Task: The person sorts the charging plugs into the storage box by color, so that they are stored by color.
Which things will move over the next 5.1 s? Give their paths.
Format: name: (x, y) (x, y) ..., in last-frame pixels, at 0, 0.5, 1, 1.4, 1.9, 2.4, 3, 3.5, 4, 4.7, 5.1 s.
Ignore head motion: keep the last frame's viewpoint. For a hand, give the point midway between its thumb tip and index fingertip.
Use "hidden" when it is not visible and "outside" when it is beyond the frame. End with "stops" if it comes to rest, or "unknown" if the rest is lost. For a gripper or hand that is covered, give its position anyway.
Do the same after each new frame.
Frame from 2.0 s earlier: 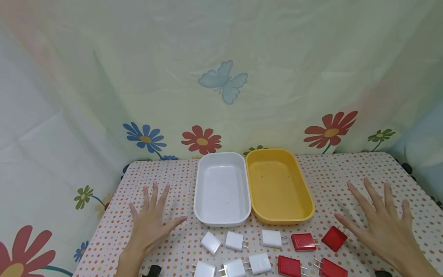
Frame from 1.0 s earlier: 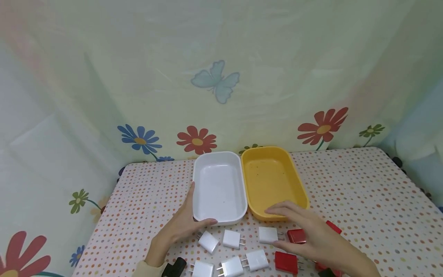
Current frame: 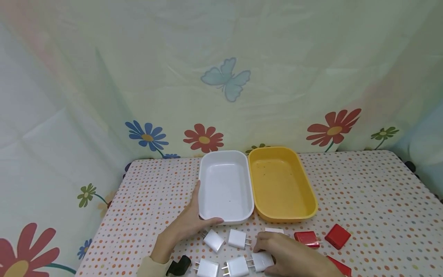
white charging plug: (262, 261) (264, 253) (231, 196) (214, 200) (212, 208) (212, 208) stops
white charging plug: (274, 231) (274, 231) (274, 231) (274, 231) (274, 231) (274, 231) (274, 231) (274, 231) (277, 238) (273, 240) (272, 240)
right hand: (268, 267) (268, 258) (237, 201) (221, 202) (223, 210) (223, 209) (244, 199) (278, 228) (282, 242) (278, 241) (277, 242)

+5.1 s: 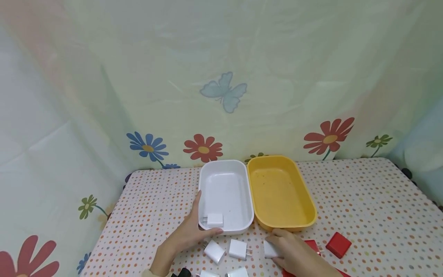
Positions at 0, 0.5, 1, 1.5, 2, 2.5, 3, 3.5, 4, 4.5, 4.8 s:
white charging plug: (272, 249) (261, 250) (234, 207) (230, 218) stops
right hand: (278, 252) (264, 253) (241, 210) (241, 218) (242, 219) (242, 218) (235, 233) (235, 264) outside outside outside

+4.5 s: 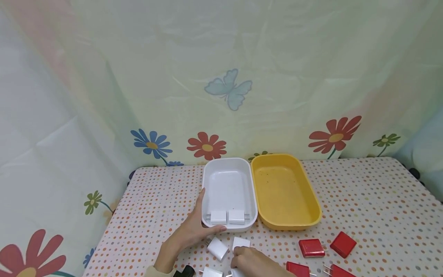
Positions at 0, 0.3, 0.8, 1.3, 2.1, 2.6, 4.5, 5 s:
white charging plug: (237, 273) (238, 273) (234, 220) (220, 195) (213, 199) (214, 202) (218, 202) (218, 202)
right hand: outside outside (239, 225) (228, 198) stops

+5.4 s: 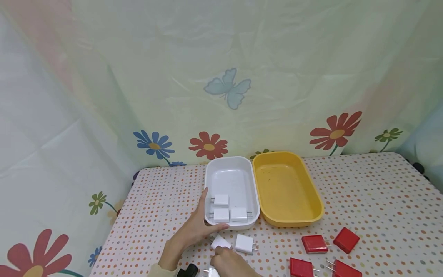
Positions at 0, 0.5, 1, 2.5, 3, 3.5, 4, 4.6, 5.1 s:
white charging plug: (213, 272) (228, 223) (232, 181) (237, 200) stops
right hand: (220, 274) (234, 227) (241, 185) (248, 198) (244, 199) (251, 225) (254, 247) (256, 251) (251, 253)

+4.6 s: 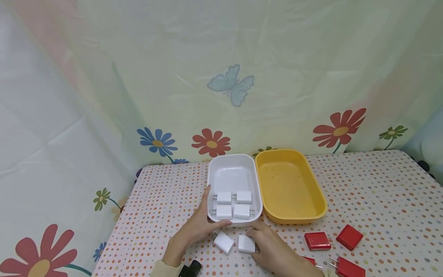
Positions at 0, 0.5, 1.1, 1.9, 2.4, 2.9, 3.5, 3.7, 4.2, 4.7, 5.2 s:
white charging plug: (246, 244) (246, 245) (248, 251) (236, 181) (237, 178) (238, 183) stops
right hand: (258, 247) (254, 249) (257, 255) (244, 184) (247, 177) (249, 183) (247, 181) (243, 181) (228, 193) (232, 231) (234, 246)

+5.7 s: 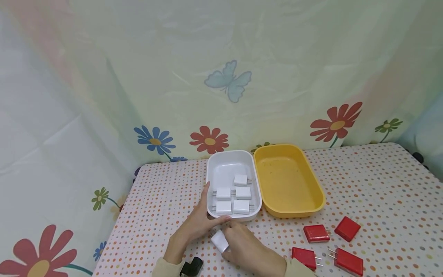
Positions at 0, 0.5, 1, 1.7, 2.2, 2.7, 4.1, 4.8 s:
white charging plug: (220, 241) (227, 246) (232, 249) (239, 241) (226, 178) (223, 176) (223, 181) (223, 181)
right hand: (235, 244) (242, 250) (243, 253) (247, 245) (233, 181) (233, 178) (233, 187) (294, 246)

